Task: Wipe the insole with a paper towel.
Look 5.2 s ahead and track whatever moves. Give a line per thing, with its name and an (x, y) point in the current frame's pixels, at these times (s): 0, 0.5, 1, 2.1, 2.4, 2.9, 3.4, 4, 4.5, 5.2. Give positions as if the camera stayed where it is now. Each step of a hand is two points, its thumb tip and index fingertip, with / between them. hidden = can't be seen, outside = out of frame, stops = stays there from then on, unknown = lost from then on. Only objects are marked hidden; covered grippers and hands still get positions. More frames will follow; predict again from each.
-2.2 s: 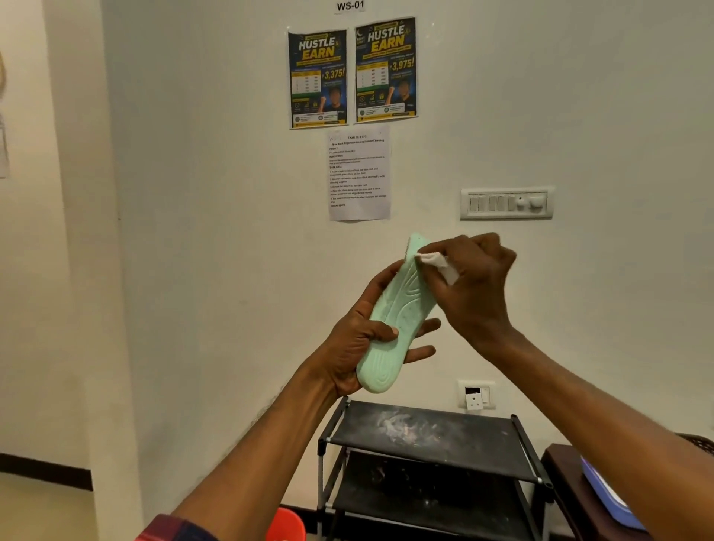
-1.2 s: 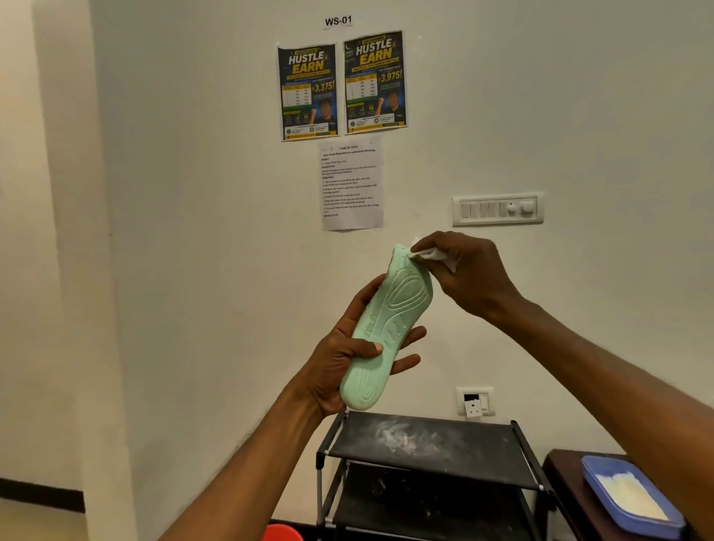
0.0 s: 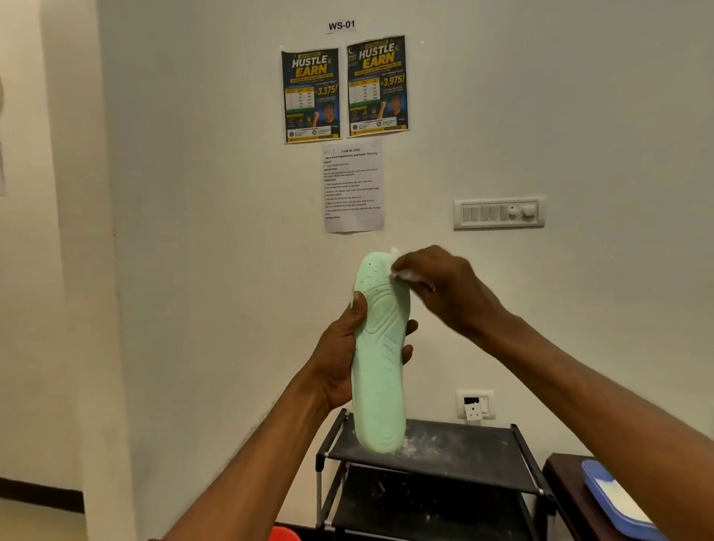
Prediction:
cream insole with mint green underside: (380, 346) (379, 352) (374, 333) (360, 309) (366, 312) (368, 308) (370, 315) (377, 312) (396, 326) (397, 318)
crumpled white paper towel: (403, 271) (375, 265) (376, 318) (396, 398) (367, 414) (380, 350) (429, 322) (394, 338) (400, 284) (406, 246)
left hand: (367, 295)/(396, 301) (370, 293)/(395, 296) (356, 285)/(391, 289) (338, 261)/(367, 259) (346, 262)/(370, 260) (346, 259)/(376, 258) (371, 286)/(352, 257) (372, 280)/(392, 278) (378, 286)/(421, 288) (368, 278)/(417, 295)
right hand: (406, 280)/(398, 270) (388, 278)/(376, 271) (391, 349)/(380, 332) (395, 432)/(385, 402) (371, 435)/(359, 400) (378, 356)/(372, 336) (420, 319)/(424, 299) (406, 355)/(413, 333) (411, 296)/(418, 288) (415, 255)/(415, 251)

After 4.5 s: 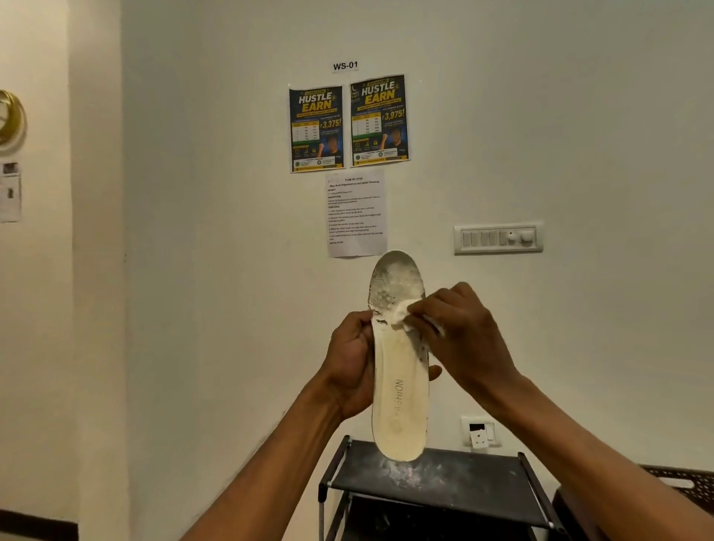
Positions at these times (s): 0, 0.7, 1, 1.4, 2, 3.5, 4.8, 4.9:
cream insole with mint green underside: (399, 354) (400, 345) (400, 344) (402, 338) (386, 323) (364, 308) (371, 305) (370, 305)
crumpled white paper towel: (403, 312) (407, 275) (398, 274) (391, 262) (383, 326) (381, 415) (397, 381) (405, 343)
left hand: (382, 314)/(423, 315) (372, 306)/(419, 323) (369, 306)/(420, 322) (370, 299)/(420, 313) (354, 295)/(400, 304) (329, 278)/(379, 279) (334, 280)/(382, 283) (334, 280)/(379, 281)
right hand: (413, 324)/(419, 316) (416, 284)/(416, 280) (410, 280)/(409, 275) (400, 264)/(399, 260) (372, 319)/(369, 312) (369, 392)/(366, 379) (387, 356)/(384, 347) (398, 327)/(397, 323)

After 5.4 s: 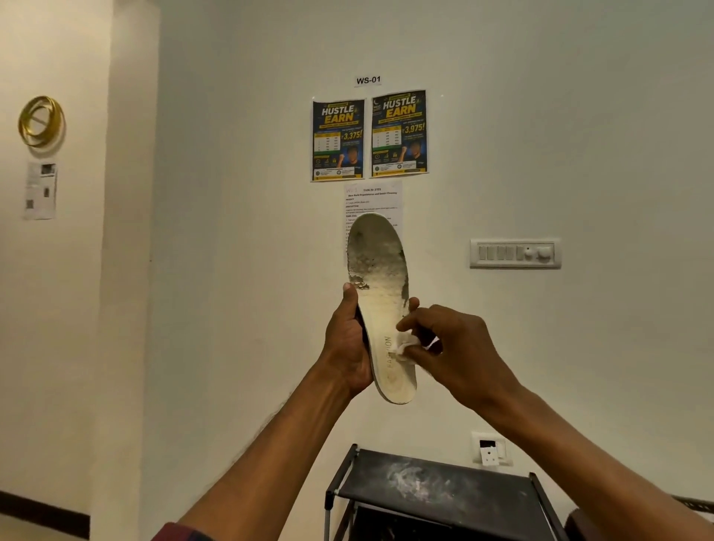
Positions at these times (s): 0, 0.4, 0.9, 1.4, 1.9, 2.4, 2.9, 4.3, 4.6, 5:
cream insole with mint green underside: (383, 309) (384, 315) (402, 320) (412, 325) (417, 334) (425, 330) (424, 329) (417, 330) (417, 325) (412, 327)
crumpled white paper towel: (403, 344) (400, 370) (414, 310) (401, 324) (437, 289) (436, 270) (417, 273) (406, 308) (401, 313) (395, 324)
left hand: (348, 284)/(399, 289) (351, 288)/(400, 293) (370, 296)/(409, 297) (389, 296)/(426, 298) (406, 291)/(444, 305) (415, 287)/(449, 299) (411, 286)/(440, 293) (402, 289)/(430, 298) (395, 293)/(428, 296) (388, 293)/(422, 298)
right hand: (402, 354)/(405, 332) (400, 366)/(396, 351) (415, 318)/(413, 310) (401, 314)/(400, 308) (440, 275)/(440, 277) (438, 255)/(439, 257) (422, 258)/(418, 252) (408, 301)/(401, 290) (406, 302)/(401, 297) (398, 309)/(392, 301)

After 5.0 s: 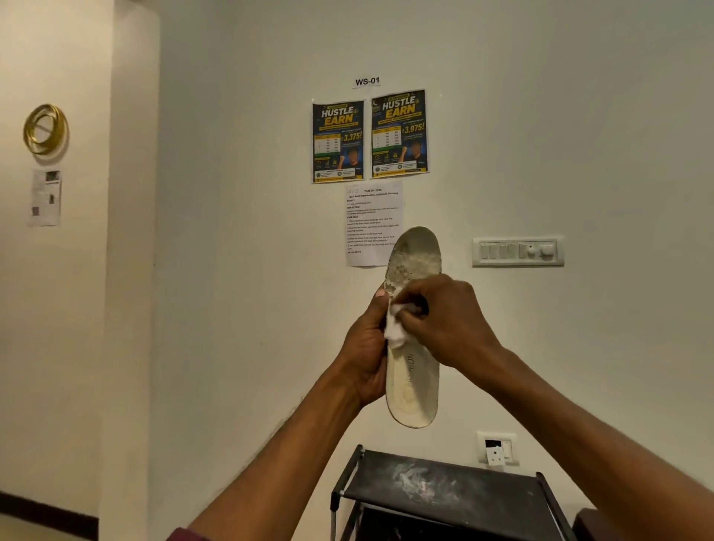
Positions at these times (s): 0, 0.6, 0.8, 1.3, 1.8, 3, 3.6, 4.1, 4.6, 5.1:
cream insole with mint green underside: (413, 327) (400, 309) (391, 312) (387, 302) (380, 302) (413, 314) (414, 314) (407, 315) (401, 308) (390, 305)
crumpled white paper towel: (396, 325) (387, 351) (397, 385) (379, 380) (405, 384) (417, 255) (408, 233) (406, 271) (383, 309) (378, 338)
left hand: (389, 294)/(422, 298) (373, 281)/(413, 288) (363, 281)/(406, 287) (359, 272)/(403, 278) (352, 271)/(391, 274) (396, 271)/(422, 275) (402, 268)/(428, 267) (394, 269)/(419, 275) (378, 275)/(413, 282) (365, 275)/(403, 281)
right hand: (398, 309)/(393, 301) (387, 343)/(378, 329) (394, 376)/(387, 364) (378, 376)/(373, 362) (401, 370)/(395, 356) (417, 252)/(418, 241) (415, 221)/(416, 214) (408, 257)/(406, 249) (383, 301)/(380, 293) (378, 328)/(372, 319)

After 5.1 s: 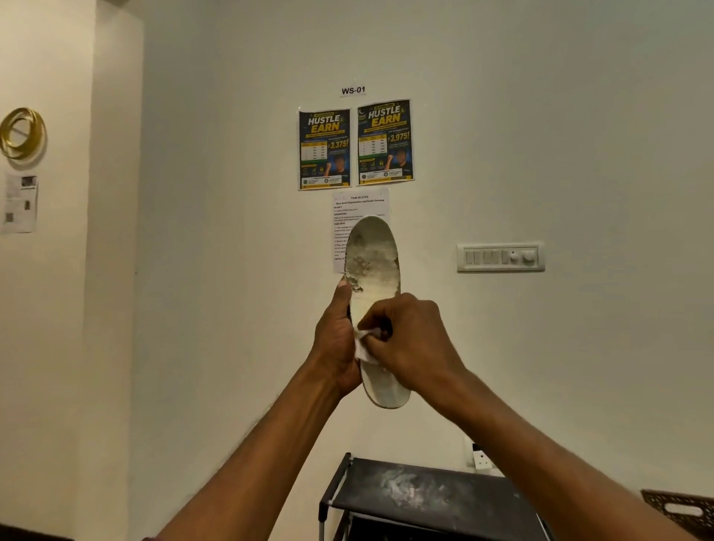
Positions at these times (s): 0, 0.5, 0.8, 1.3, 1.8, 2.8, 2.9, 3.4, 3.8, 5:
cream insole with mint green underside: (376, 312) (349, 313) (356, 315) (383, 322) (376, 329) outside outside outside outside hidden
cream insole with heavily worn grey toe: hidden hidden hidden hidden hidden outside outside outside outside (200, 536)
crumpled white paper towel: (365, 346) (382, 392) (386, 371) (385, 297) (390, 230) outside outside outside outside outside
left hand: (352, 283)/(389, 288) (321, 281)/(364, 281) (327, 285)/(370, 287) (357, 285)/(388, 287) (361, 288)/(384, 300) outside outside outside outside (183, 530)/(222, 525)
right hand: (364, 336)/(358, 327) (375, 377)/(371, 362) (385, 354)/(380, 344) (385, 291)/(387, 285) (391, 222)/(393, 215) outside outside outside outside outside

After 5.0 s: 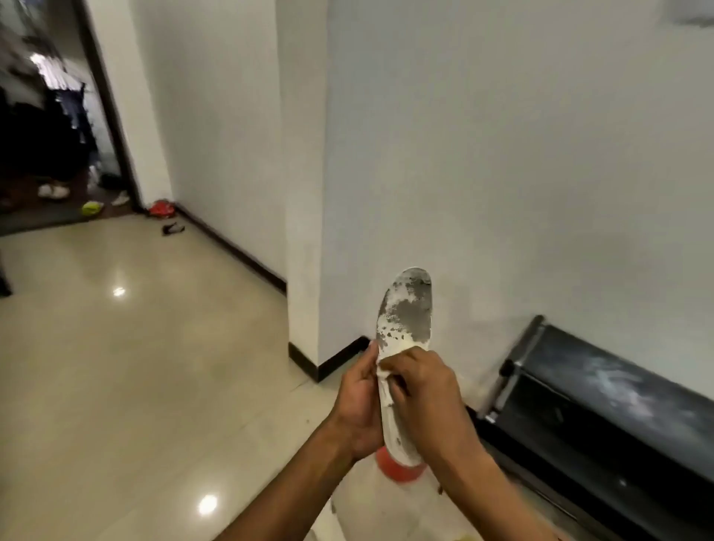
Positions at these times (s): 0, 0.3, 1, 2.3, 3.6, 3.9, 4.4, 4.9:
cream insole with heavily worn grey toe: (402, 364) (579, 367) hidden hidden hidden hidden hidden hidden
crumpled white paper towel: (385, 382) (550, 335) hidden hidden hidden hidden hidden hidden
left hand: (380, 344)/(419, 354) (529, 315)/(592, 330) unknown
right hand: (391, 386)/(380, 378) (566, 343)/(546, 323) unknown

